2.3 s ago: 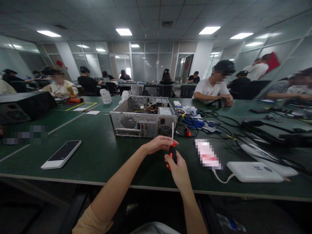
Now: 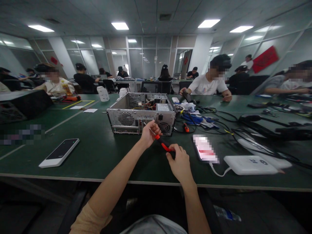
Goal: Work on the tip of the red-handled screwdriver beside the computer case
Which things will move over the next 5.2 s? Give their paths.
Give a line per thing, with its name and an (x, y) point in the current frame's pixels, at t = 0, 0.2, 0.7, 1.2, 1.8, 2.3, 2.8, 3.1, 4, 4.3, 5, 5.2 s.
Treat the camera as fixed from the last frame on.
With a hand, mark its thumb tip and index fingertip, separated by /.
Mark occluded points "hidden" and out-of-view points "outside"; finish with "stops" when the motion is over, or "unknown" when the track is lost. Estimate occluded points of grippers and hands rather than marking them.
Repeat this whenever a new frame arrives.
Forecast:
red and black screwdriver: (161, 142) (161, 142) (164, 143) (165, 145) (162, 141) (165, 145) (179, 143) (181, 144) (181, 145) (181, 144) (179, 143) (177, 143)
left hand: (155, 119)/(156, 128) (159, 123)/(158, 131) (171, 136)/(167, 140) (172, 133)/(169, 139) (168, 128)/(162, 136) (173, 133)/(166, 136) (177, 141)/(178, 134) (177, 138)/(179, 130) (177, 138)/(172, 125) (177, 137)/(172, 125) (176, 139)/(179, 128) (175, 136)/(177, 130)
right hand: (170, 153)/(169, 150) (170, 153)/(168, 151) (169, 153)/(170, 153) (165, 153)/(168, 146) (167, 153)/(168, 145) (163, 154)/(166, 142) (178, 150)/(180, 142) (182, 152)/(184, 145) (181, 150)/(184, 145) (180, 150)/(183, 145) (183, 148)/(179, 147) (181, 147)/(176, 146)

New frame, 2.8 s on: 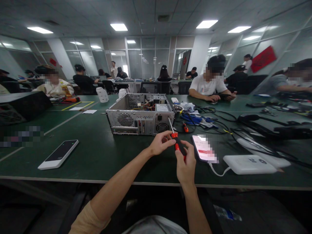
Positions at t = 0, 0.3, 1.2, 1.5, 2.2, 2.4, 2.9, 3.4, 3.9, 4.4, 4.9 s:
left hand: (176, 141)/(177, 134) (176, 138)/(178, 130) (176, 138)/(171, 125) (176, 138)/(171, 125) (175, 139)/(178, 128) (174, 136)/(176, 131) (174, 136)/(176, 131) (174, 138)/(178, 131) (175, 137)/(177, 133) (176, 138)/(182, 133) (175, 136)/(180, 134)
right hand: (178, 150)/(179, 142) (181, 152)/(183, 145) (180, 151)/(183, 145) (179, 150)/(182, 145) (182, 148)/(178, 147) (180, 147)/(175, 146) (172, 145)/(175, 146) (186, 145)/(175, 145) (188, 145)/(178, 148) (185, 145)/(177, 151) (183, 146)/(171, 147)

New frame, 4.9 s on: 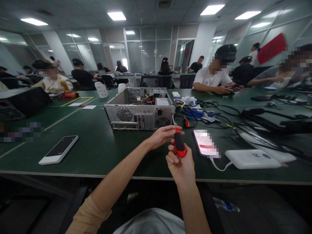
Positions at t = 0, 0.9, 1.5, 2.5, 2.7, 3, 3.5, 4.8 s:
right hand: (184, 141)/(172, 142) (186, 136)/(179, 150) (172, 142)/(181, 140) (171, 145)/(181, 142) (178, 140)/(176, 147) (192, 138)/(177, 149) (175, 142)/(182, 146) (185, 139)/(178, 144)

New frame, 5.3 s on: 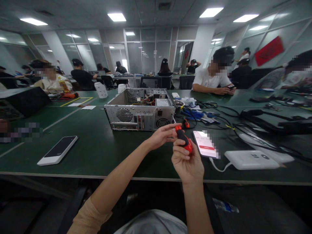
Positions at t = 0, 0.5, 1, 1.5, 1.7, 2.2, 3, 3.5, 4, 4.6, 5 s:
red and black screwdriver: (181, 135) (174, 141) (177, 139) (179, 137) stops
right hand: (187, 139)/(183, 134) (176, 139)/(175, 144) (178, 142)/(181, 137) (184, 142)/(183, 137) (175, 144)/(185, 138) (175, 149)/(188, 132) (177, 146)/(186, 132) (179, 145)/(181, 136) (185, 143)/(189, 134) (180, 148)/(175, 138) (182, 143)/(186, 136)

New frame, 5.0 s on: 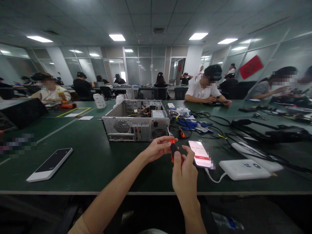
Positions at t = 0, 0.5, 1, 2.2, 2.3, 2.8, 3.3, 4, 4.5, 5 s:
right hand: (176, 154)/(180, 147) (173, 159)/(168, 150) (176, 154)/(179, 145) (174, 155)/(178, 145) (172, 154)/(175, 147) (166, 156)/(165, 147) (171, 153)/(176, 150) (176, 153)/(180, 142) (172, 154)/(175, 149) (175, 159)/(170, 155)

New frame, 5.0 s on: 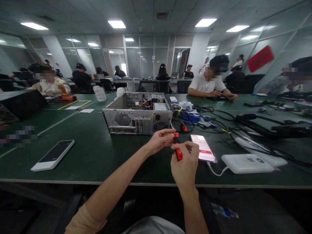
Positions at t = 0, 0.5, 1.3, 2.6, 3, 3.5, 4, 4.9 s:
red and black screwdriver: (177, 143) (176, 143) (181, 152) (171, 155) (165, 155) (165, 155) (168, 155) (168, 156)
left hand: (175, 136)/(175, 131) (174, 136)/(176, 131) (179, 145)/(180, 142) (174, 147)/(172, 150) (171, 146)/(169, 149) (168, 147)/(167, 143) (175, 148)/(166, 138) (173, 148)/(165, 138)
right hand: (177, 152)/(172, 148) (173, 146)/(177, 145) (179, 151)/(182, 152) (165, 160)/(168, 158) (159, 160)/(166, 156) (159, 162)/(165, 155) (166, 160)/(169, 155) (166, 160)/(169, 155)

